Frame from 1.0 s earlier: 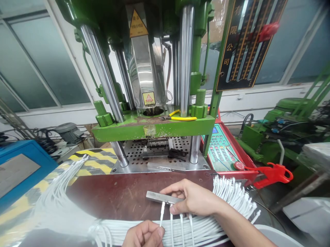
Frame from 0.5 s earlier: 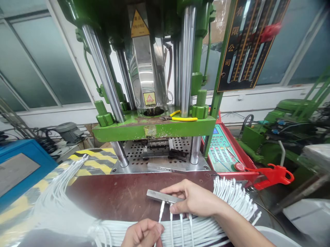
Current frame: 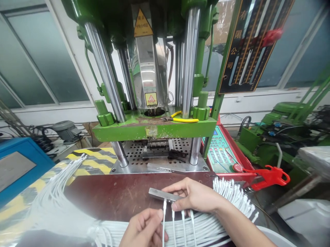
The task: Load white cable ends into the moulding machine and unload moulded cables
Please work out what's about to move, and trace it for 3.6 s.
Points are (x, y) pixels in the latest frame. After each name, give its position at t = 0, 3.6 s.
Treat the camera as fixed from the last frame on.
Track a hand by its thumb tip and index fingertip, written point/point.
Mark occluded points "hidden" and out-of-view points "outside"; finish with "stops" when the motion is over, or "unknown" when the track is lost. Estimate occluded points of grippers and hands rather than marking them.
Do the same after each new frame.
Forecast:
bunch of four white cables: (178, 228) (166, 171)
left hand: (162, 207)/(163, 221) (154, 155)/(157, 149)
right hand: (173, 213)/(161, 195) (161, 145)/(159, 145)

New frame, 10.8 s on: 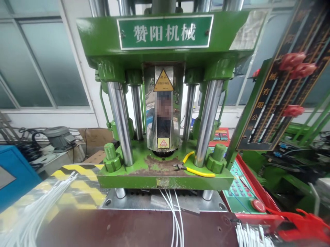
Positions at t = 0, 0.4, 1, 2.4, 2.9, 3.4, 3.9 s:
bunch of four white cables: (176, 218) (176, 218) (170, 227) (110, 227) stops

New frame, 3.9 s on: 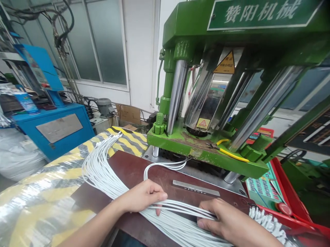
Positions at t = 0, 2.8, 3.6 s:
bunch of four white cables: (183, 208) (245, 228) (243, 228)
left hand: (168, 197)/(165, 211) (249, 222)/(242, 233) (247, 231)/(248, 242)
right hand: (201, 220)/(207, 225) (234, 197)/(220, 189) (240, 198)/(217, 201)

